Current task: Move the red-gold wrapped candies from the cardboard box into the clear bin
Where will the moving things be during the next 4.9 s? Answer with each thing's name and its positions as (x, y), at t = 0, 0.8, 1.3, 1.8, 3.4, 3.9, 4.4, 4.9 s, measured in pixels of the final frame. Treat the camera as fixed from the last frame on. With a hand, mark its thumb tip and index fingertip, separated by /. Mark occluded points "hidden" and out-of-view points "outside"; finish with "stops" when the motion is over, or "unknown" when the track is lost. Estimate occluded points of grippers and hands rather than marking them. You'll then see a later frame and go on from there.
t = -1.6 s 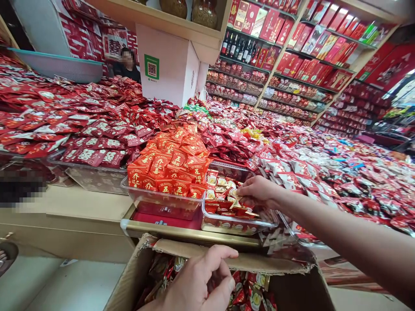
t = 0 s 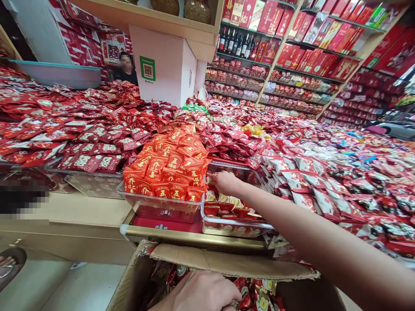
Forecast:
right hand: (212, 183)/(210, 180) (214, 190)/(212, 176) (233, 185)/(230, 184) (258, 197)/(251, 202) (257, 206)/(246, 203) (261, 207)/(255, 209) outside outside/(219, 306)

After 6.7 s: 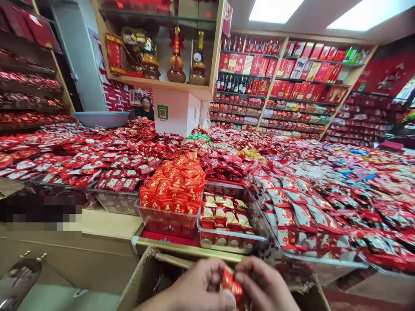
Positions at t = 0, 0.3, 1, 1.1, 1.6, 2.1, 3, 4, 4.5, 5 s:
red-gold wrapped candy: (231, 288) (234, 256) (223, 238) (232, 214) (235, 213) (226, 201) (209, 199) stops
left hand: (236, 305)/(230, 283) (241, 259)/(234, 233) (220, 245)/(215, 225) (215, 244)/(212, 224) (215, 257)/(222, 248) (217, 264)/(225, 262) (219, 274)/(229, 272) (220, 278)/(228, 275) (220, 280)/(227, 277) (220, 283)/(227, 281)

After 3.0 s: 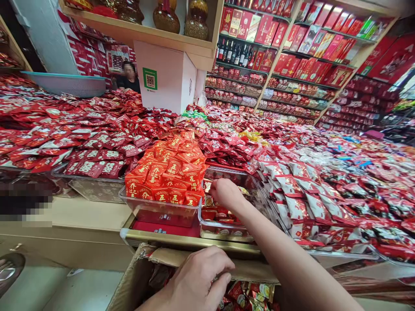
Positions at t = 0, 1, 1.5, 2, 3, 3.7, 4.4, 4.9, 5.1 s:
red-gold wrapped candy: (207, 187) (209, 188) (209, 187) (209, 188) (209, 185) (209, 187) (223, 249) (227, 254) (228, 256)
left hand: (225, 277)/(237, 274) (225, 280)/(235, 276) (225, 281)/(234, 278) (225, 285)/(233, 281) (225, 290)/(233, 281) (225, 291)/(233, 282) (228, 258)/(223, 227) (227, 268)/(229, 235) (227, 272)/(230, 239)
right hand: (210, 192)/(212, 192) (205, 201)/(215, 197) (208, 201)/(213, 199) (214, 203)/(210, 198) (217, 202)/(211, 193) (208, 204)/(210, 196) (228, 234)/(231, 238) (212, 199)/(204, 200) (214, 200)/(205, 199)

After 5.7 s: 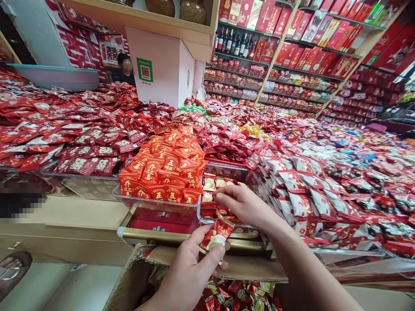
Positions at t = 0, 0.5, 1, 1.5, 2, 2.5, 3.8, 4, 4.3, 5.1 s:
red-gold wrapped candy: (218, 237) (221, 226) (206, 181) (206, 180) (209, 180) stops
red-gold wrapped candy: hidden hidden hidden hidden hidden hidden hidden hidden (238, 262) (229, 247)
left hand: (224, 243)/(223, 227) (223, 245)/(223, 238) (225, 263)/(229, 241) (228, 269)/(234, 248) (227, 271)/(236, 253) (229, 273)/(238, 259) (233, 267)/(235, 262) (230, 260)/(232, 252) (242, 278)/(243, 253) (233, 256)/(230, 232)
right hand: (217, 197)/(213, 203) (224, 202)/(228, 212) (208, 184)/(208, 187) (208, 182)/(207, 183) (216, 184)/(211, 184) (230, 205)/(221, 209) unknown

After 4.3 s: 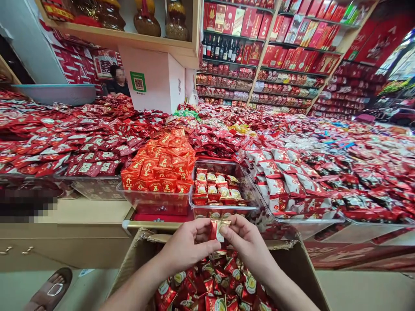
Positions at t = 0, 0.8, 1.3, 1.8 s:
red-gold wrapped candy: (219, 231) (213, 222) (213, 229) (214, 217)
left hand: (221, 240)/(225, 225) (216, 228)/(215, 212) (217, 228)/(212, 207) (208, 219)/(203, 203)
right hand: (222, 229)/(223, 230) (232, 236)/(221, 230) (221, 238)/(227, 244) (227, 231)/(218, 226)

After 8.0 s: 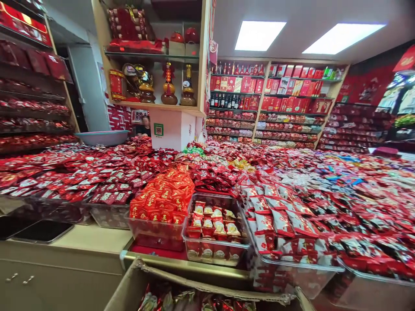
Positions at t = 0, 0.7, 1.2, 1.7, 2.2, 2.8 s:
red-gold wrapped candy: hidden hidden (205, 275) (206, 270) (210, 243) hidden
red-gold wrapped candy: hidden hidden hidden (196, 287) (182, 269) (182, 281)

